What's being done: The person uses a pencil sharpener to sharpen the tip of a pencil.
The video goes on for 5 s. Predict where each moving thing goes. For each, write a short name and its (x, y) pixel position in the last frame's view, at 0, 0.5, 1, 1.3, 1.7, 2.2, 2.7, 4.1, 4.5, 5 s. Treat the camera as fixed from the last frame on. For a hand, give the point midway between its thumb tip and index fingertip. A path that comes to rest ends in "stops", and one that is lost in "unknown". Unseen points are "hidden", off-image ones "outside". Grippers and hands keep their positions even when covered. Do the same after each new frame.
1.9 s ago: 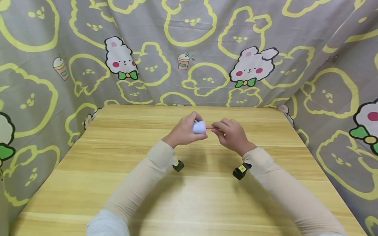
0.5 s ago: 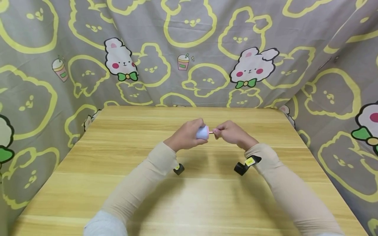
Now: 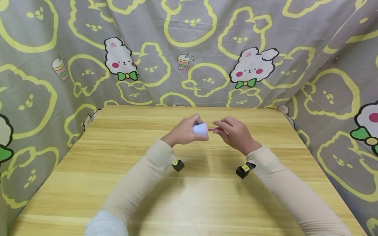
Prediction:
right hand: (214, 127) (215, 130) (217, 133) (216, 135) (216, 137) (216, 130) (214, 131) (212, 130) (215, 134) (213, 136)

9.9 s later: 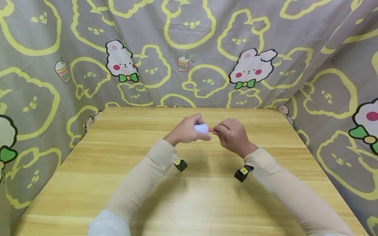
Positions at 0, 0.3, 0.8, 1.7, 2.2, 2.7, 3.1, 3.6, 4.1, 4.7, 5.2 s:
right hand: (214, 130) (214, 132) (215, 135) (216, 129) (218, 128) (213, 131) (215, 132) (214, 132) (210, 128) (216, 131) (213, 138)

